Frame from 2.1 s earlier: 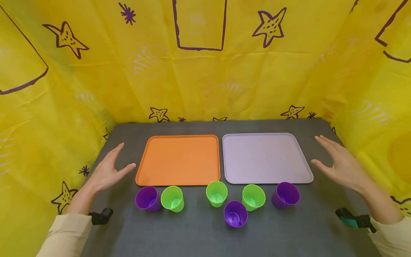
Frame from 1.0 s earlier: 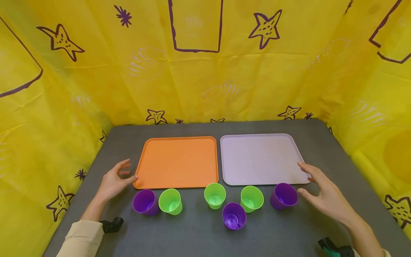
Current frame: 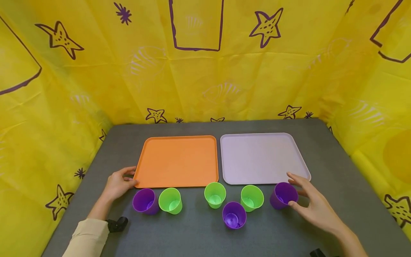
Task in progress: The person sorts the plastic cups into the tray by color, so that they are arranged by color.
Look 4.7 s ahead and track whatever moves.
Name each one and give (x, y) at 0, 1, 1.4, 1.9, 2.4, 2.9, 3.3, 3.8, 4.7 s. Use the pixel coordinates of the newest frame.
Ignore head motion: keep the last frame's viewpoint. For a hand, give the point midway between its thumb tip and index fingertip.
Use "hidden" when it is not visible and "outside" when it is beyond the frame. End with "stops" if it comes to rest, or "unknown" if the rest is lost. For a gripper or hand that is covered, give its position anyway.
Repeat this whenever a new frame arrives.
purple plastic cup: (284, 196) (284, 194) (283, 183) (270, 165) (250, 150) (227, 147) (208, 145) (191, 146) (166, 148)
right hand: (288, 191) (282, 192) (281, 181) (267, 163) (246, 149) (223, 145) (202, 143) (184, 143) (158, 143)

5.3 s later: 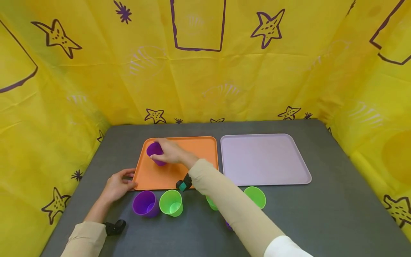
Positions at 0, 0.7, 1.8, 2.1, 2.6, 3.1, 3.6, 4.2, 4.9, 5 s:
purple plastic cup: (146, 204) (146, 204) (146, 204) (146, 204) (146, 204) (146, 204) (145, 204) (144, 194) (157, 170) (160, 167)
right hand: (149, 150) (143, 150) (131, 162) (129, 180) (132, 196) (137, 204) (137, 207) (136, 196) (150, 171) (153, 168)

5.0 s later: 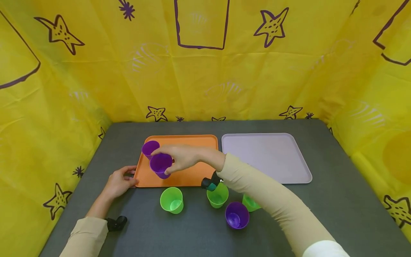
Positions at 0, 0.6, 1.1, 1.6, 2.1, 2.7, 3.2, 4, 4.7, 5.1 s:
purple plastic cup: (162, 165) (177, 155) (180, 152) stops
right hand: (154, 165) (170, 154) (175, 150) (174, 149) (175, 146) (186, 150) (208, 163) (231, 210) (234, 222) (233, 223)

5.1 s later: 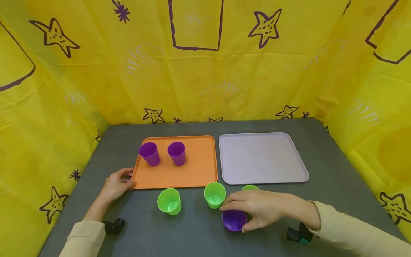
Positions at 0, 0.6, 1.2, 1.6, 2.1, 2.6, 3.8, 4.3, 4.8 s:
purple plastic cup: (234, 218) (228, 213) (221, 179) (217, 162) (210, 153) (207, 150) (203, 151) stops
right hand: (229, 223) (225, 213) (218, 177) (213, 161) (206, 151) (201, 147) (197, 149) (196, 150) (200, 145)

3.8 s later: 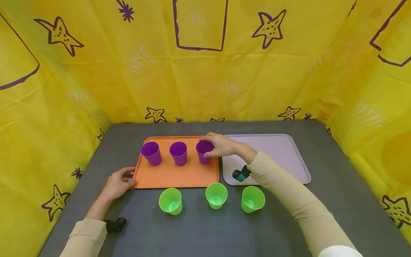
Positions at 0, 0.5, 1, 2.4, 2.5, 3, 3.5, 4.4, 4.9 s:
right hand: (199, 149) (198, 150) (202, 145) (271, 139) (277, 139) (301, 152) (306, 162) (305, 169) (307, 171)

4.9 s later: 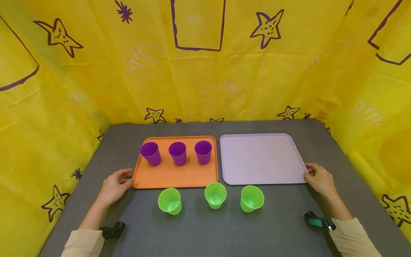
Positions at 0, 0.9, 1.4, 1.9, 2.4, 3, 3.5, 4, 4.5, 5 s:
green plastic cup: (170, 201) (170, 201) (170, 201) (170, 201) (171, 201) (171, 184) (182, 169) (198, 148) (221, 140) (234, 140)
left hand: (129, 176) (153, 183) (166, 200) (168, 201) (169, 202) (170, 186) (181, 168) (197, 145) (222, 136) (236, 136)

